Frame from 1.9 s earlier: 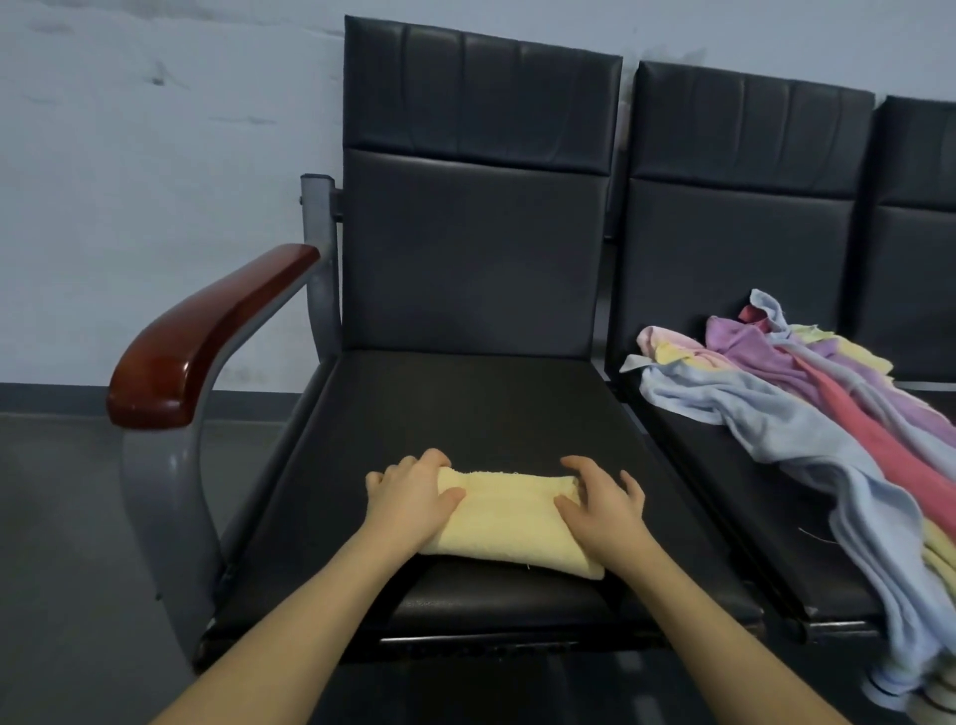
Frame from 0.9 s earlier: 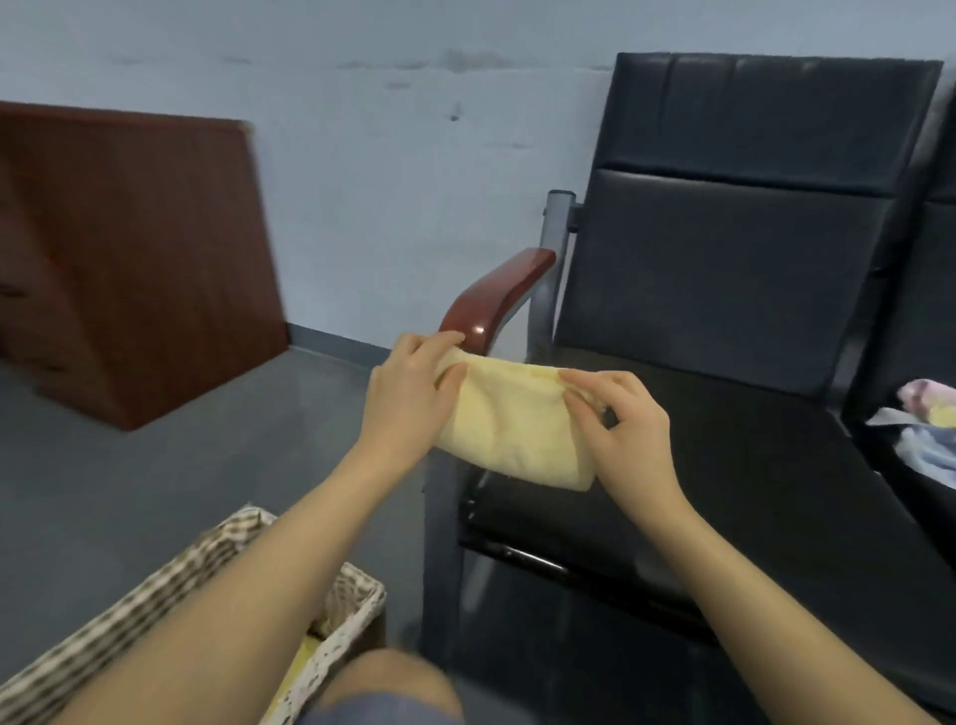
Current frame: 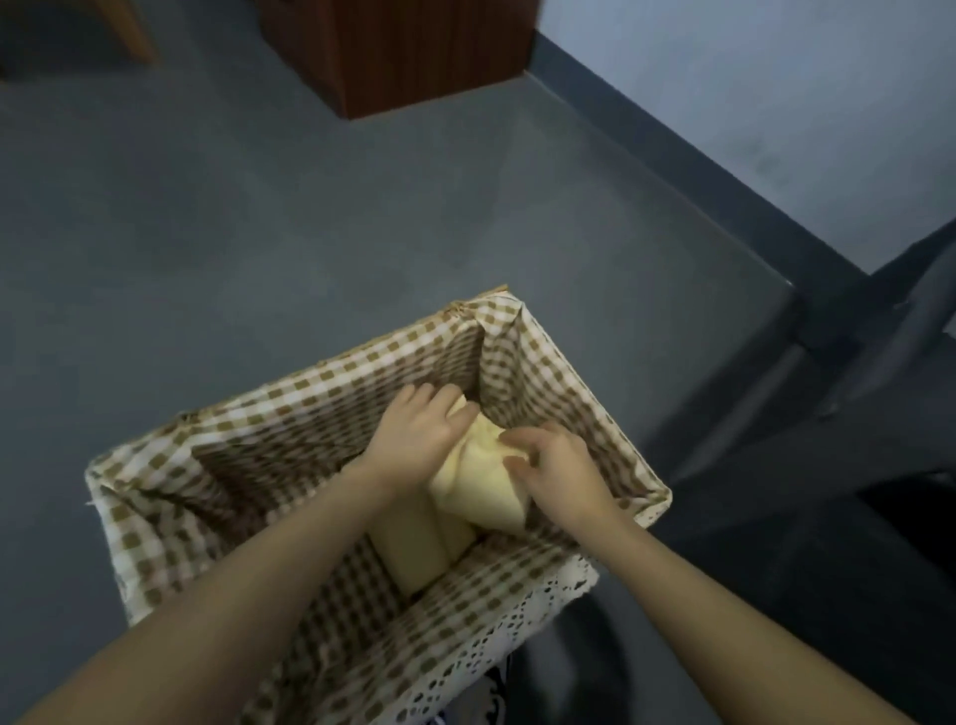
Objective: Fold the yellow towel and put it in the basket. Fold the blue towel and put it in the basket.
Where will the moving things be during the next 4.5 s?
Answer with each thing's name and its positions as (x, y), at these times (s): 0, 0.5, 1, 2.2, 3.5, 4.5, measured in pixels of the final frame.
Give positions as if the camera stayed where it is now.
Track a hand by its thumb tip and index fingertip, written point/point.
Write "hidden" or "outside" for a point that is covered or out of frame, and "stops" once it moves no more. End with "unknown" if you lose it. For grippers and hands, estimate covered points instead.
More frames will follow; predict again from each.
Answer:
folded yellow towel: (481, 474) (471, 455) (478, 450) hidden hidden hidden
left hand: (448, 431)/(458, 416) (454, 481)/(457, 458) (469, 455)/(476, 420) unknown
right hand: (509, 456)/(497, 431) (477, 498)/(464, 450) (483, 496)/(477, 450) unknown

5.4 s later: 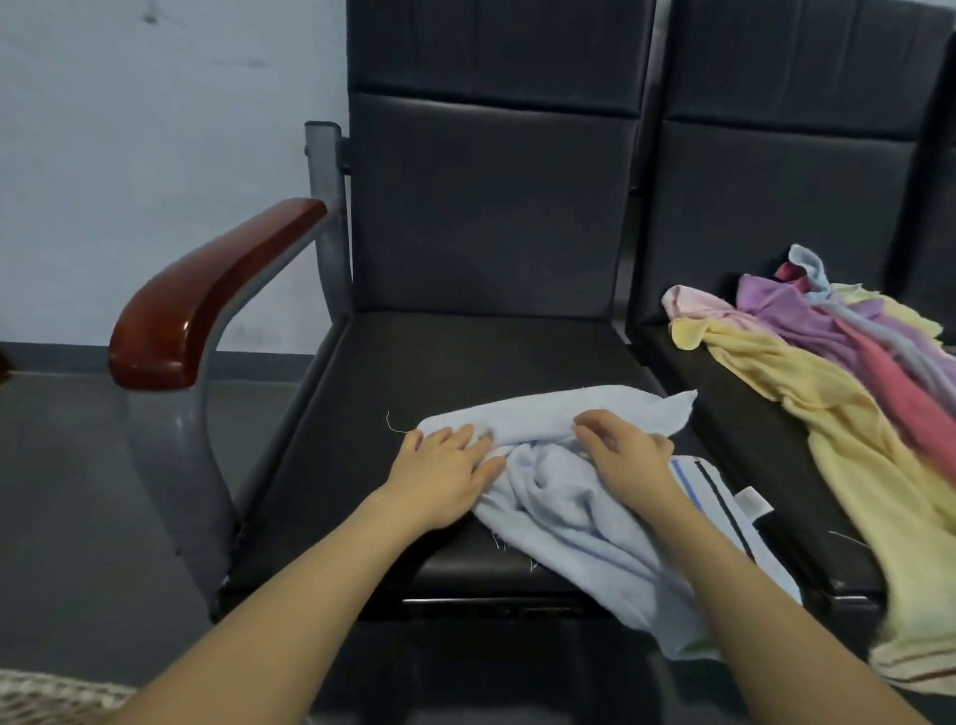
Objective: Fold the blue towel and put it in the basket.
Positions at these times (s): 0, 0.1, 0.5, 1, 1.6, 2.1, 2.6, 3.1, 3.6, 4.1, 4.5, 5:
light blue towel with stripes: (583, 516) (581, 508) (574, 480) (578, 489) (590, 491) (584, 517) (582, 515) (579, 506) (583, 507) (534, 379) (509, 449) (527, 462)
left hand: (499, 452)/(494, 427) (495, 448)/(492, 416) (485, 413)/(483, 387) (480, 435)/(471, 423) (444, 339)/(443, 298) (585, 407)/(561, 341) (519, 340)/(517, 304) (472, 324)/(455, 275) (428, 271)/(423, 232) (353, 4)/outside (463, 79)/(467, 47) (564, 138)/(566, 93)
right hand: (584, 422)/(571, 420) (587, 419)/(570, 420) (586, 399)/(581, 393) (596, 430)/(629, 404) (617, 360)/(605, 355) (593, 358)/(604, 313) (562, 414)/(580, 361) (572, 387)/(559, 368) (650, 280)/(638, 264) (777, 80)/outside (664, 171)/(645, 141) (551, 183)/(556, 187)

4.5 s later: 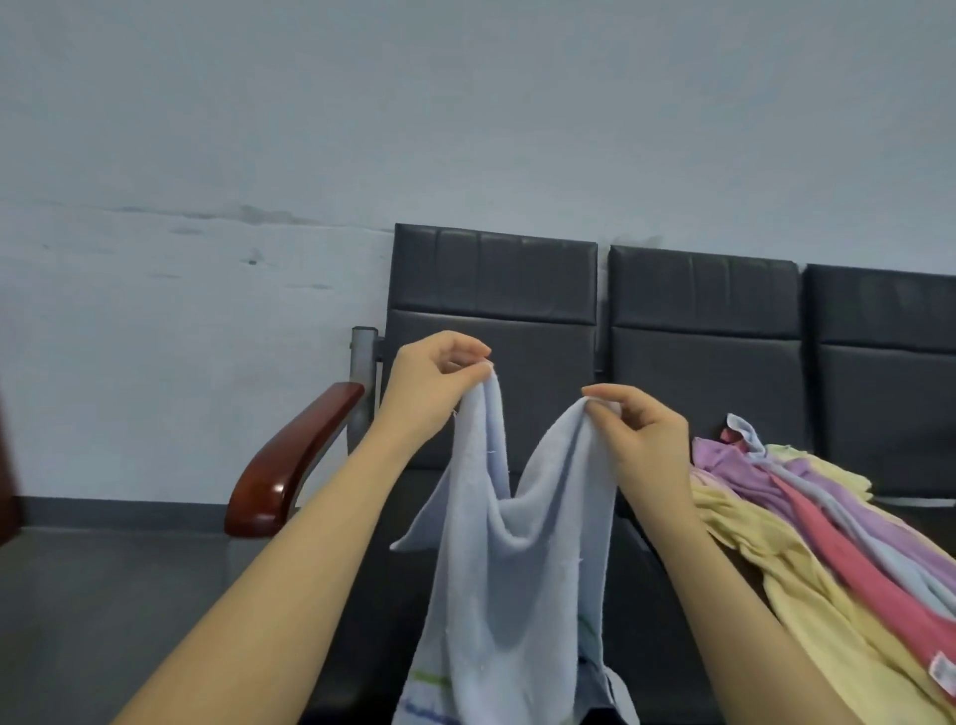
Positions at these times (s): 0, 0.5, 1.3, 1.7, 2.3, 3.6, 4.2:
light blue towel with stripes: (520, 561) (528, 574) (533, 565) (524, 494) (528, 505) (531, 410) (539, 578)
left hand: (487, 362)/(490, 350) (539, 389)/(539, 368) (493, 384)/(503, 368) (439, 327)/(433, 300) (413, 358)/(395, 324) (427, 336)/(430, 336) (419, 526)/(416, 535)
right hand: (593, 405)/(581, 393) (534, 410)/(537, 411) (610, 402)/(607, 387) (677, 355)/(685, 329) (703, 391)/(712, 354) (658, 368)/(656, 361) (667, 540)/(660, 533)

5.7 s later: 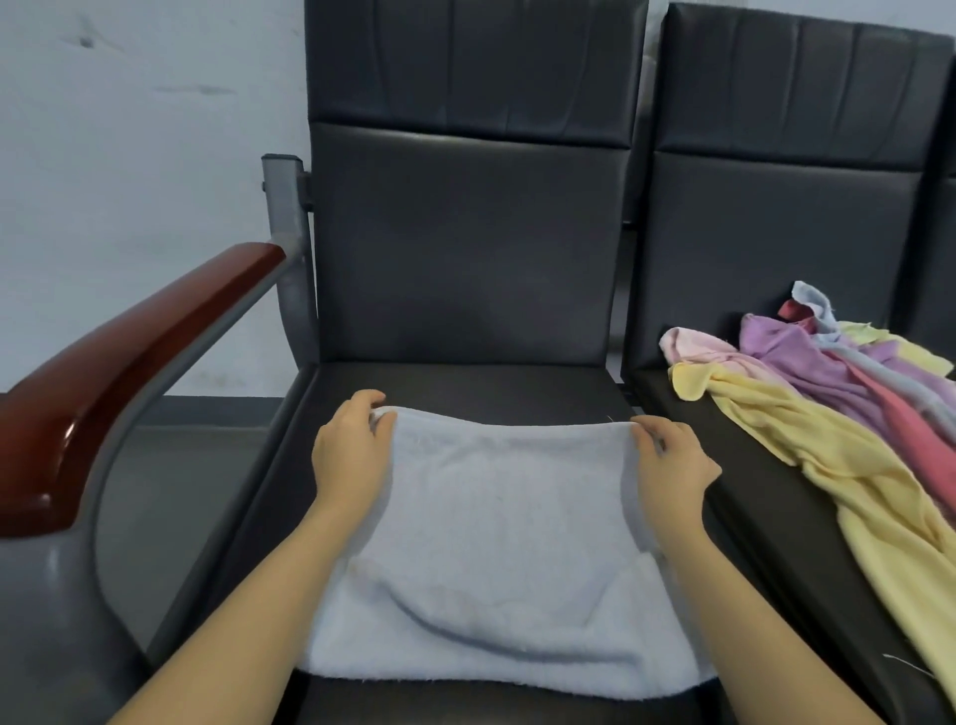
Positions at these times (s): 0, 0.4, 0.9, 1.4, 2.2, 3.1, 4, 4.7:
light blue towel with stripes: (505, 550) (498, 562) (499, 560) (508, 533) (525, 488) (510, 487) (522, 435) (514, 543)
left hand: (383, 408)/(381, 397) (383, 434)/(377, 419) (374, 423)/(380, 412) (358, 381)/(363, 358) (211, 179)/(229, 195) (260, 280)/(264, 291) (294, 338)/(303, 347) (357, 447)/(356, 451)
right hand: (643, 427)/(632, 419) (638, 465)/(627, 467) (622, 447)/(632, 435) (650, 389)/(642, 387) (901, 260)/(890, 229) (768, 304)/(754, 310) (776, 349)/(765, 340) (684, 472)/(672, 470)

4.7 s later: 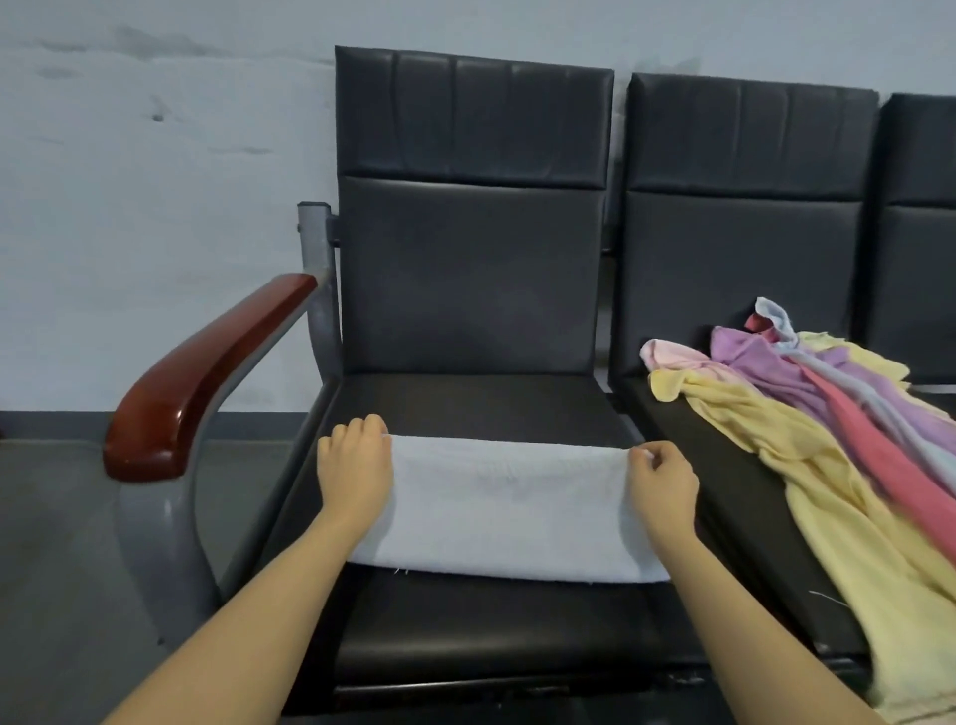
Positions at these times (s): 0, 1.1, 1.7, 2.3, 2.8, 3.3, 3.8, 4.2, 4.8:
light blue towel with stripes: (508, 508) (507, 494) (483, 564) (469, 565) (433, 562) (514, 560) (540, 559) (528, 551) (516, 528)
left hand: (381, 433)/(379, 437) (464, 471)/(457, 441) (447, 536)/(437, 493) (351, 524)/(357, 490) (348, 457)/(350, 420) (521, 451)/(523, 437) (542, 479)/(530, 467) (495, 508)/(499, 505) (485, 497)/(491, 470)
right hand: (645, 449)/(636, 449) (572, 442)/(576, 421) (510, 529)/(519, 501) (449, 557)/(439, 518) (409, 532)/(401, 506) (563, 542)/(553, 525) (604, 492)/(608, 484) (582, 481)/(585, 456) (540, 483)/(537, 478)

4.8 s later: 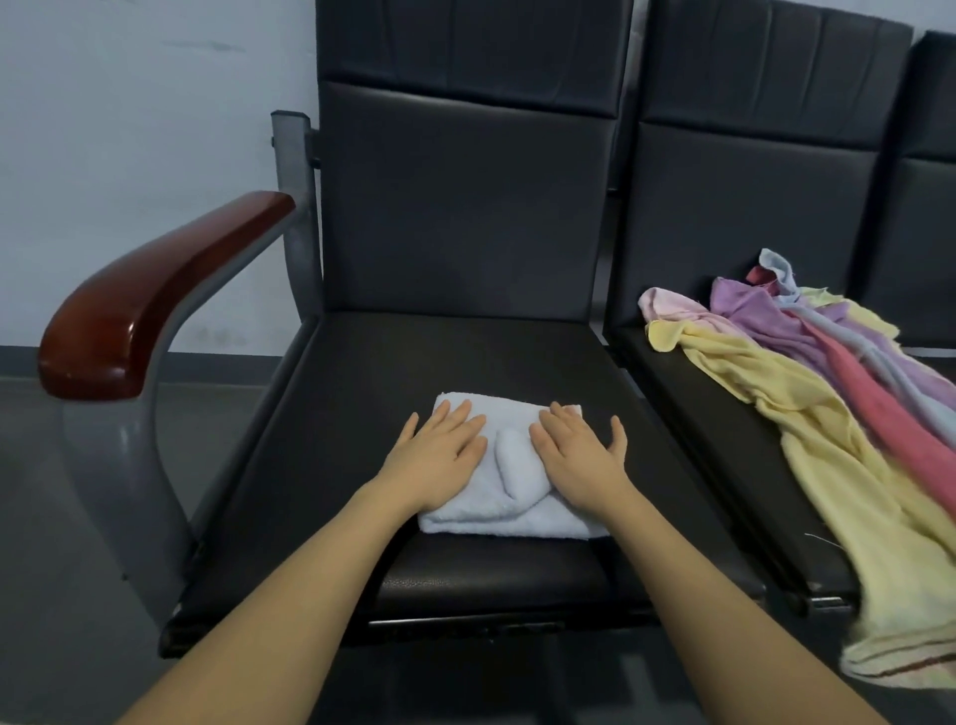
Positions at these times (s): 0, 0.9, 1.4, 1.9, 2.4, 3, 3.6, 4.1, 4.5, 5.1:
light blue towel with stripes: (511, 469) (515, 464) (514, 466) (516, 464) (519, 471) (524, 456) (542, 440) (524, 472) (512, 496) (513, 496)
left hand: (479, 436)/(485, 411) (500, 529)/(492, 512) (484, 537)/(470, 524) (469, 527)/(457, 506) (459, 481)/(461, 440) (453, 400)/(431, 368) (511, 401)/(502, 400) (474, 436)/(483, 427) (453, 464)/(460, 449) (457, 468)/(467, 436)
right hand: (538, 423)/(533, 420) (562, 508)/(554, 486) (554, 529)/(548, 517) (569, 510)/(558, 504) (583, 533)/(586, 517) (590, 439)/(607, 407) (597, 420)/(587, 405) (586, 432)/(572, 439) (579, 459)/(573, 444) (568, 471)/(565, 437)

